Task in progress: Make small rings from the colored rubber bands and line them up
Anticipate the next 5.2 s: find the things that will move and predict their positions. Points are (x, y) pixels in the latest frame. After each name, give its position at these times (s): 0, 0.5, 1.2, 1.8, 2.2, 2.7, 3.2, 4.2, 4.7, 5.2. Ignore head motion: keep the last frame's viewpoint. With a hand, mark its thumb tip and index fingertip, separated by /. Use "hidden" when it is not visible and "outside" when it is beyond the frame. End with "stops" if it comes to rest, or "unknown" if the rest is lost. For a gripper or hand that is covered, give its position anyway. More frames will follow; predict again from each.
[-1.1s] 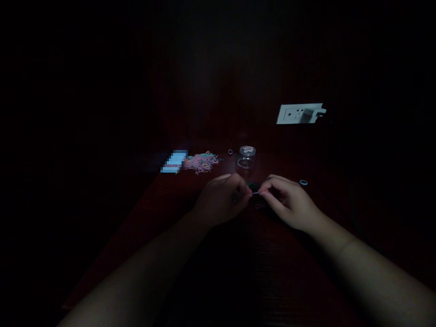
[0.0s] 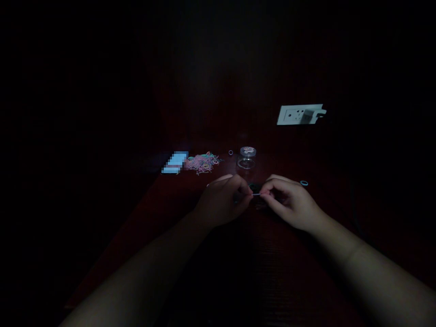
purple rubber band: (256, 194) (256, 194) (275, 184) hidden hidden hidden hidden hidden hidden hidden
purple rubber band: hidden hidden hidden (256, 200) (256, 198) (258, 198) (256, 196) (283, 195) (283, 201) hidden
left hand: (250, 196)/(245, 194) (250, 198)/(249, 192) (244, 194)/(243, 195) (250, 203)/(253, 196) (250, 199)/(250, 199) (251, 199)/(251, 200) (249, 199)/(250, 199) (245, 198)/(246, 196) (231, 184)/(231, 183) (197, 164)/(198, 164)
right hand: (263, 196)/(263, 198) (263, 195)/(264, 199) (280, 183)/(282, 186) (259, 199)/(261, 204) (261, 198)/(262, 203) (258, 202)/(258, 201) (263, 196)/(264, 200) (289, 193)/(288, 195) (290, 201)/(286, 201) (288, 193)/(283, 195)

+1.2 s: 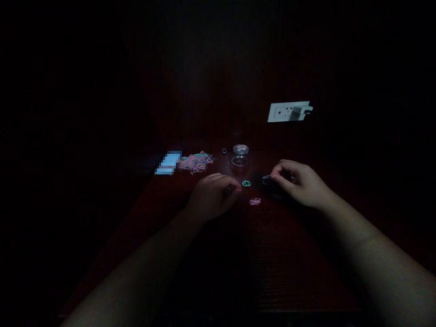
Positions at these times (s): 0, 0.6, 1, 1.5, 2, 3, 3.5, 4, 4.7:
purple rubber band: hidden (250, 195) (250, 192) (252, 192) (251, 190) (277, 189) (277, 195) hidden hidden
left hand: (239, 189)/(238, 190) (245, 198)/(247, 191) (244, 194)/(245, 194) (245, 193)/(246, 194) (244, 194)/(244, 194) (240, 193)/(241, 192) (225, 180)/(226, 179) (191, 163)/(192, 163) (189, 176)/(194, 173)
right hand: (273, 176)/(275, 179) (253, 193)/(256, 198) (255, 192)/(257, 197) (252, 196)/(253, 196) (257, 190)/(258, 193) (282, 187)/(281, 189) (284, 194)/(280, 195) (281, 187)/(277, 189) (277, 172)/(273, 179)

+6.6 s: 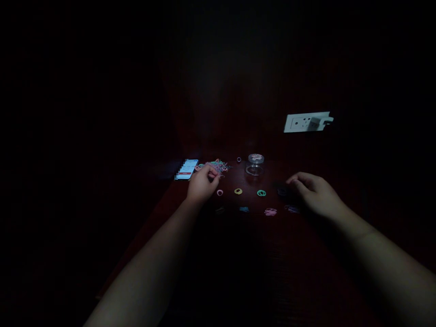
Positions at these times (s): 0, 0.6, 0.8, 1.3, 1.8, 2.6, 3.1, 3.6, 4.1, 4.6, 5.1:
purple rubber band: (221, 176) (265, 201) (265, 203) (265, 203) (266, 205) (265, 203) (265, 205) (264, 208) (265, 207) (266, 207) (273, 201)
left hand: (218, 176)/(216, 176) (259, 202)/(258, 203) (258, 203)/(258, 205) (257, 204)/(258, 204) (263, 208)/(261, 203) (257, 204)/(256, 205) (258, 206)/(259, 207) (260, 208)/(261, 209) (259, 208)/(259, 209) stops
right hand: (290, 181)/(287, 185) (267, 201)/(265, 205) (267, 201)/(268, 208) (267, 202)/(268, 206) (267, 204)/(268, 208) (269, 203)/(271, 208) (268, 207)/(270, 210) (266, 209)/(269, 213) (268, 208)/(272, 211) (270, 208)/(273, 211) (280, 201)/(284, 203)

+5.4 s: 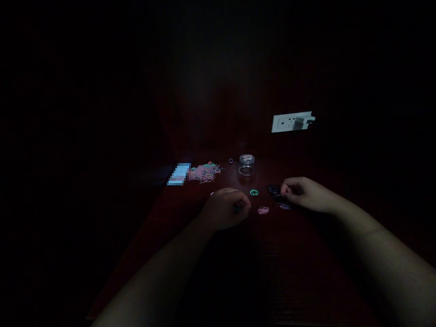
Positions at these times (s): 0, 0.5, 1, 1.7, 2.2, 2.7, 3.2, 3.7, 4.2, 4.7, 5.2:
purple rubber band: (278, 195) (285, 201) (284, 205) hidden hidden hidden hidden hidden hidden hidden hidden
left hand: (247, 207)/(248, 207) (246, 207)/(246, 208) (244, 205)/(244, 207) (225, 187)/(224, 191) (199, 187)/(201, 185) (201, 187)/(202, 181) (200, 188)/(200, 183) (200, 186)/(200, 188) (201, 182)/(202, 183) (201, 185)/(204, 183) (227, 188)/(231, 184)
right hand: (283, 195)/(286, 196) (291, 204)/(291, 204) (292, 204)/(284, 198) (286, 207)/(282, 206) (282, 206)/(281, 203) (283, 181)/(284, 186) (285, 178)/(285, 184) (282, 179)/(282, 186) (279, 181)/(280, 188) (275, 186)/(277, 193) (259, 200)/(258, 198)

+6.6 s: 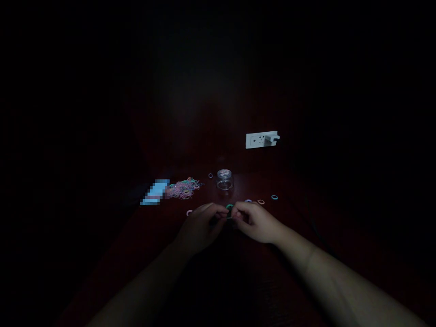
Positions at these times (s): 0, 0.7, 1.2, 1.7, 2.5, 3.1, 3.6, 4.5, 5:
pale blue-green rubber band: (230, 218) (237, 206) stops
left hand: (224, 219)/(227, 215) (232, 208)/(233, 204) (233, 210)/(234, 210) stops
right hand: (236, 221)/(235, 222) (243, 207)/(244, 211) (240, 208)/(243, 214) (240, 210)/(241, 215) (239, 211)/(240, 213) (239, 211)/(241, 213) (238, 214)/(239, 216) (239, 212)/(239, 212) (238, 213)/(238, 212)

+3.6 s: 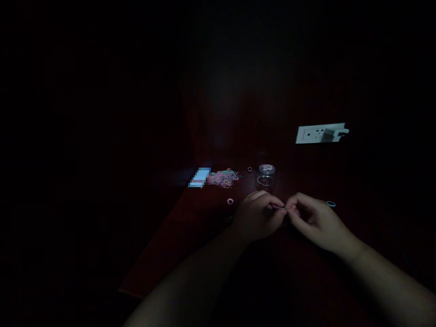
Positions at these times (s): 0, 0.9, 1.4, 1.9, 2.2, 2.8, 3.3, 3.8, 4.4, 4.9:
left hand: (283, 210)/(283, 209) (282, 209)/(283, 209) (283, 207)/(283, 208) (283, 207)/(283, 207) (282, 207)/(283, 207) (283, 207)/(284, 206) (282, 208)/(283, 207) (280, 208)/(280, 208) (278, 207)/(278, 208) (274, 206)/(273, 208)

